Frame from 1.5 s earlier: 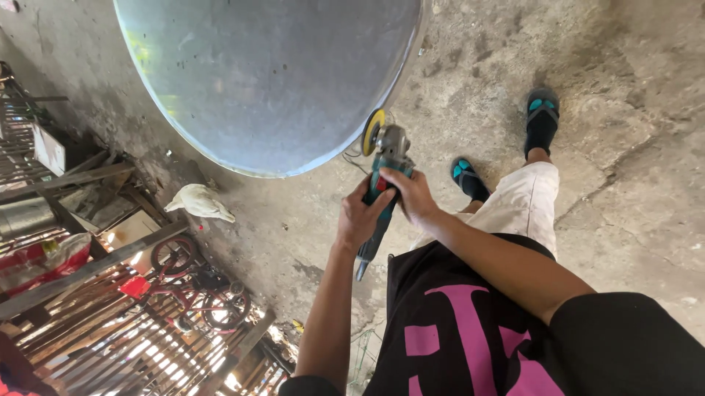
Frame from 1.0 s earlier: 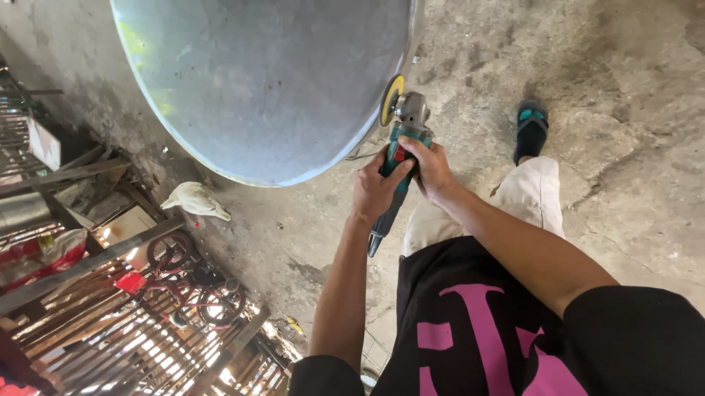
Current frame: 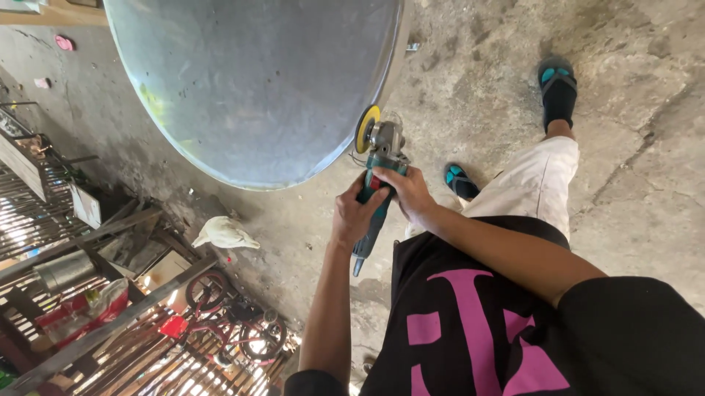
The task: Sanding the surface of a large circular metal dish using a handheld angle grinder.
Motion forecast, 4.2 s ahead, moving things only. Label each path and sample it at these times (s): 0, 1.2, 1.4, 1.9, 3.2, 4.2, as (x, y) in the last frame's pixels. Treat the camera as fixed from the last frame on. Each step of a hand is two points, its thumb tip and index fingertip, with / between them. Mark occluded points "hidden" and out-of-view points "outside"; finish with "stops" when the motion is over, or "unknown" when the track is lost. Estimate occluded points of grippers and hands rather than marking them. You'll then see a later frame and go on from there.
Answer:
teal angle grinder with yellow disc: (378, 179) (387, 172) (393, 147) (386, 168) (389, 149) (384, 160)
left hand: (385, 192)/(374, 174) (394, 181)/(384, 168) (399, 161)/(390, 149) (393, 172)/(384, 162) (394, 155)/(388, 150) (389, 166)/(383, 159)
right hand: (380, 173)/(378, 174) (383, 165)/(383, 167) (391, 142)/(389, 148) (383, 151)/(382, 155) (385, 136)/(386, 146) (382, 150)/(383, 159)

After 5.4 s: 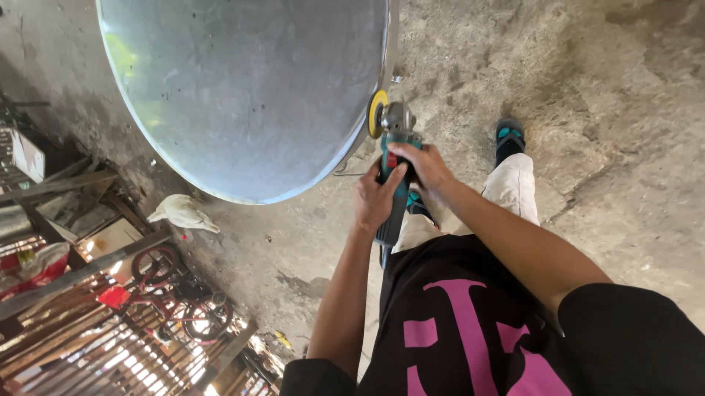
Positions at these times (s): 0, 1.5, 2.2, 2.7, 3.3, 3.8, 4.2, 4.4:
teal angle grinder with yellow disc: (397, 161) (388, 159) (384, 77) (389, 124) (385, 140) (390, 108) (389, 151) (387, 168)
left hand: (403, 166)/(396, 158) (394, 166)/(385, 159) (391, 78)/(387, 84) (395, 130)/(385, 122) (392, 141)/(386, 139) (398, 107)/(389, 108) (395, 155)/(386, 149) (392, 174)/(385, 167)
right hand: (394, 146)/(393, 154) (385, 146)/(384, 156) (378, 59)/(381, 76) (386, 111)/(386, 119) (379, 125)/(380, 136) (386, 87)/(385, 103) (385, 136)/(384, 146) (384, 152)/(382, 159)

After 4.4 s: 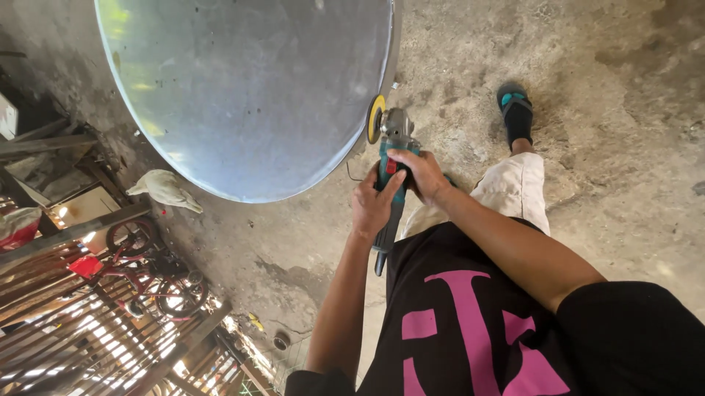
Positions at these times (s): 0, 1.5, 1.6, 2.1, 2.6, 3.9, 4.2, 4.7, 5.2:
teal angle grinder with yellow disc: (394, 166) (378, 193) (379, 192) (373, 203) (379, 189) (381, 166) (385, 149) (388, 95) (389, 95)
left hand: (401, 173)/(392, 164) (385, 199)/(378, 187) (386, 199)/(379, 187) (379, 213)/(369, 199) (385, 194)/(379, 184) (385, 172)/(378, 161) (390, 150)/(385, 144) (395, 95)/(391, 98) (396, 92)/(389, 94)
right hand: (393, 150)/(389, 157) (378, 177)/(375, 183) (379, 177)/(376, 182) (374, 190)/(369, 192) (379, 175)/(376, 183) (379, 157)/(378, 166) (383, 134)/(382, 146) (381, 78)/(385, 96) (383, 75)/(384, 91)

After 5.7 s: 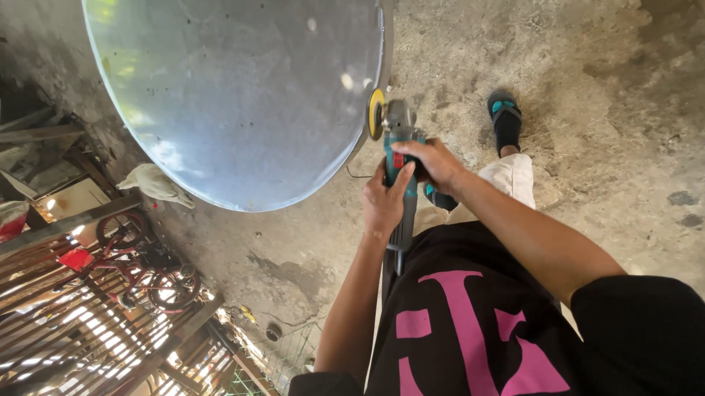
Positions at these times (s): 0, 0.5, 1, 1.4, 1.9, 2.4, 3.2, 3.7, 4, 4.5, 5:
teal angle grinder with yellow disc: (401, 162) (396, 140) (400, 48) outside (383, 42) (378, 120) (379, 25) (384, 115) (376, 159) (385, 137) (385, 145)
left hand: (410, 166)/(398, 157) (407, 143)/(393, 137) (344, 93)/(329, 97) (302, 87)/(254, 63) (295, 92)/(245, 59) (290, 81)/(242, 50) (286, 92)/(238, 59) (291, 76)/(238, 40) (304, 55)/(250, 22) (308, 67)/(255, 34) (309, 75)/(258, 39)
right hand: (397, 147)/(395, 158) (391, 125)/(391, 140) (385, 5)/(382, 35) outside outside/(368, 25) (356, 78)/(366, 91) outside/(367, 18) (365, 79)/(374, 93) (361, 125)/(367, 138) (378, 94)/(379, 112) (374, 106)/(379, 120)

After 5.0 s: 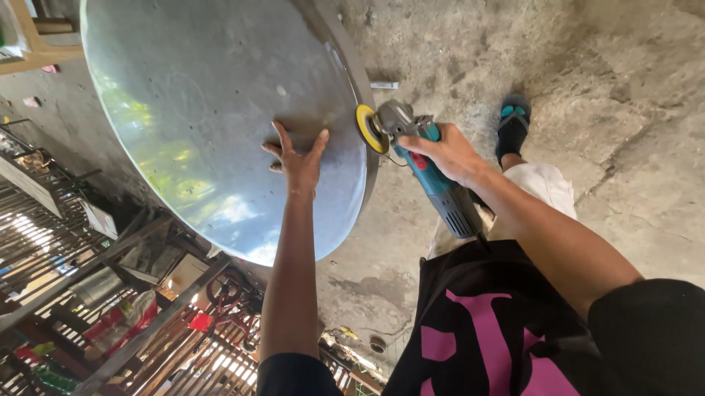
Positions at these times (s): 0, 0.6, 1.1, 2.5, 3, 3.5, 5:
teal angle grinder with yellow disc: (427, 167) (421, 162) (421, 200) (419, 166) (410, 164) (400, 174) (397, 166)
left hand: (327, 132)/(272, 122) (322, 117)/(265, 111) (321, 82)/(258, 80) (316, 72)/(253, 72) (305, 104)/(268, 98) (398, 170)/(396, 164) (396, 164)/(395, 163)
right hand: (400, 137)/(411, 144) (399, 136)/(407, 146) (405, 172)/(409, 179) (400, 145)/(405, 145) (394, 144)/(401, 153) (393, 150)/(396, 162) (389, 141)/(393, 157)

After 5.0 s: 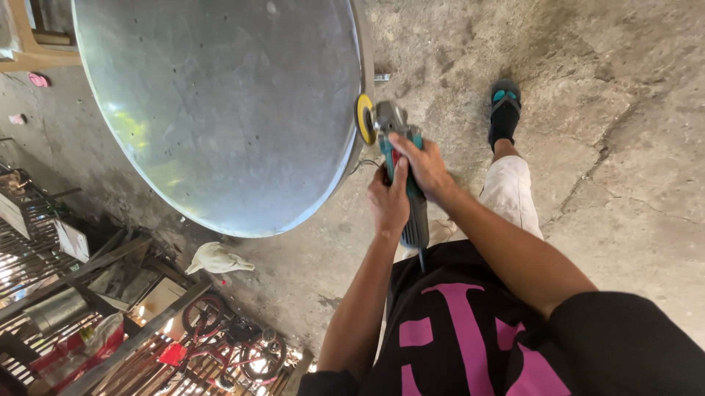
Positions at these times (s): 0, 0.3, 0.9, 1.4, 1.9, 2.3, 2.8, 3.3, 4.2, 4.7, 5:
teal angle grinder with yellow disc: (402, 165) (400, 167) (399, 151) (397, 176) (399, 151) (391, 149) (379, 215) (373, 210) (377, 199) (374, 189) (371, 214)
left hand: (403, 162)/(399, 163) (400, 160)/(398, 162) (402, 150)/(397, 154) (399, 172)/(394, 173) (396, 147)/(397, 157) (392, 149)/(385, 152) (381, 216)/(373, 211) (378, 212)/(374, 213) (381, 200)/(380, 205) (379, 197)/(375, 198) (376, 221)/(369, 219)
right hand: (395, 139)/(398, 157) (392, 137)/(396, 155) (396, 124)/(397, 145) (395, 147)/(397, 164) (390, 125)/(395, 146) (384, 124)/(388, 144) (376, 193)/(377, 201) (366, 201)/(369, 202) (367, 189)/(375, 192) (368, 183)/(373, 184) (367, 205)/(371, 205)

